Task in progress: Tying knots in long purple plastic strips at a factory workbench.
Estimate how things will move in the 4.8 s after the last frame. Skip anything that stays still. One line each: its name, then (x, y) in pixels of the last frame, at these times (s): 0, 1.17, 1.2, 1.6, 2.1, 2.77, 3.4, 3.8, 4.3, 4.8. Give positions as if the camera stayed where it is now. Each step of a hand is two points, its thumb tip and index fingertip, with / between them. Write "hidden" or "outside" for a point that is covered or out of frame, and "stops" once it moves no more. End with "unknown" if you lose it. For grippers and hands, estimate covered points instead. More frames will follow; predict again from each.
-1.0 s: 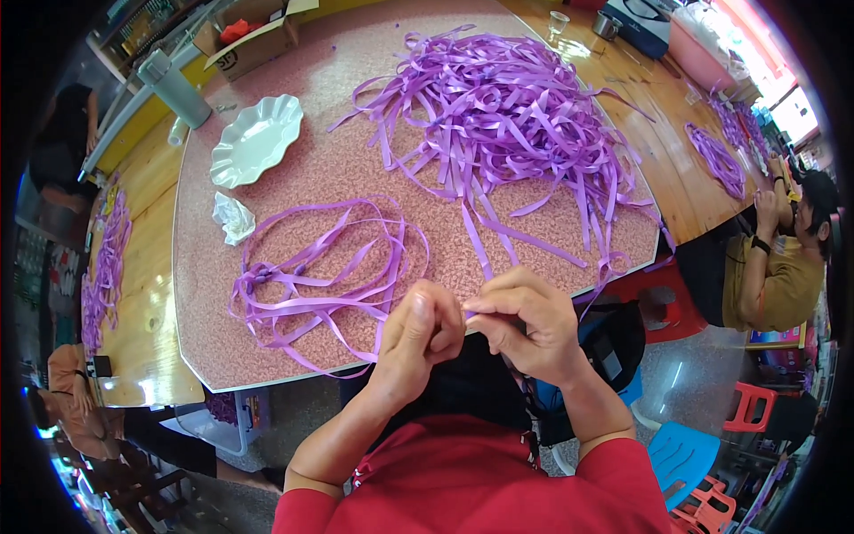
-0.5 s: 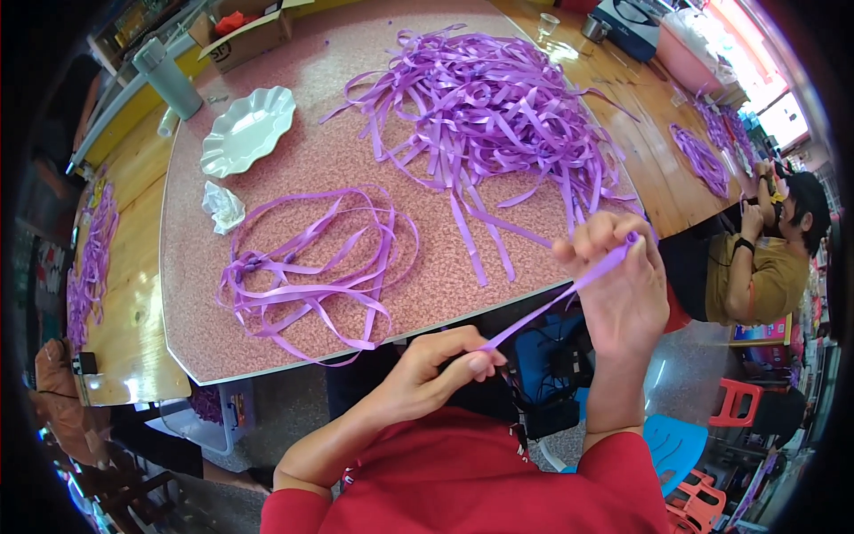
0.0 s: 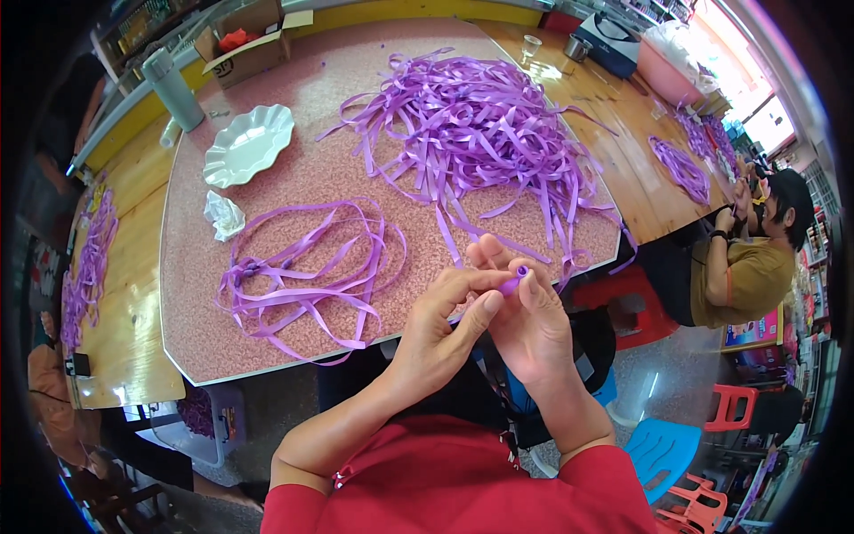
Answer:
long purple ribbon strip with beaded ends: (508, 284) (407, 272) (404, 271) (387, 267) (415, 282) (439, 250) (362, 234) (344, 238) (366, 269) (435, 347)
left hand: (499, 303)/(503, 274) (188, 331)/(193, 339) (183, 322)/(187, 327) (187, 285)/(184, 280) (533, 364)/(543, 320) (319, 238)/(341, 222) (171, 236)/(173, 224) (154, 241)/(155, 229) (160, 242)/(167, 230) (386, 298)/(391, 283)
right hand: (534, 278)/(517, 262) (648, 212)/(642, 203) (646, 212)/(641, 203) (642, 225)/(633, 213) (646, 261)/(632, 240) (611, 274)/(601, 263) (610, 262)/(599, 240) (622, 262)/(613, 243) (641, 265)/(634, 248) (484, 291)/(484, 277)

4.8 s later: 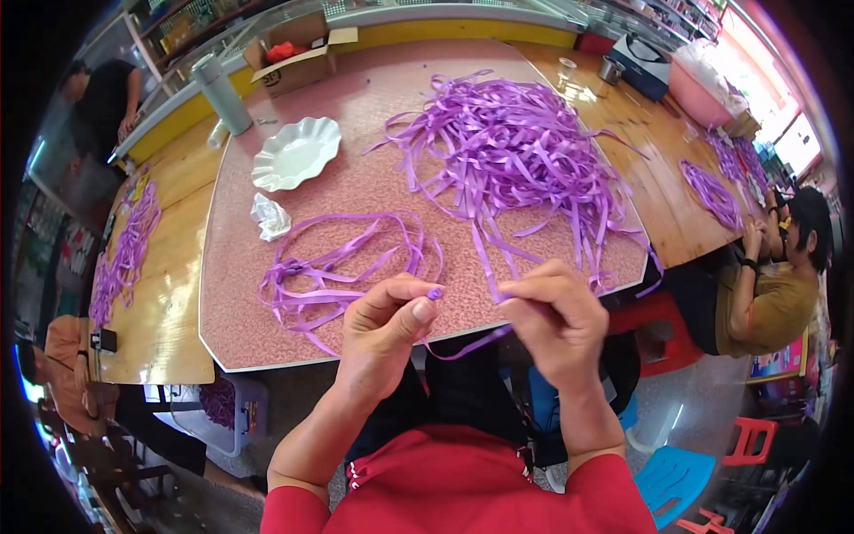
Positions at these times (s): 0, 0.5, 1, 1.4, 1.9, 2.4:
long purple ribbon strip with beaded ends: (464, 351) (467, 336) (470, 341) (476, 337) (470, 341) (465, 343)
left hand: (423, 303)/(429, 290) (465, 313)/(465, 295) (467, 328)/(468, 316) (466, 330)/(463, 319) (471, 318)/(464, 306) (468, 313)/(464, 303)
right hand: (513, 303)/(514, 290) (481, 316)/(488, 298) (483, 323)/(484, 310) (483, 327)/(480, 313) (482, 314)/(480, 300) (485, 304)/(473, 307)

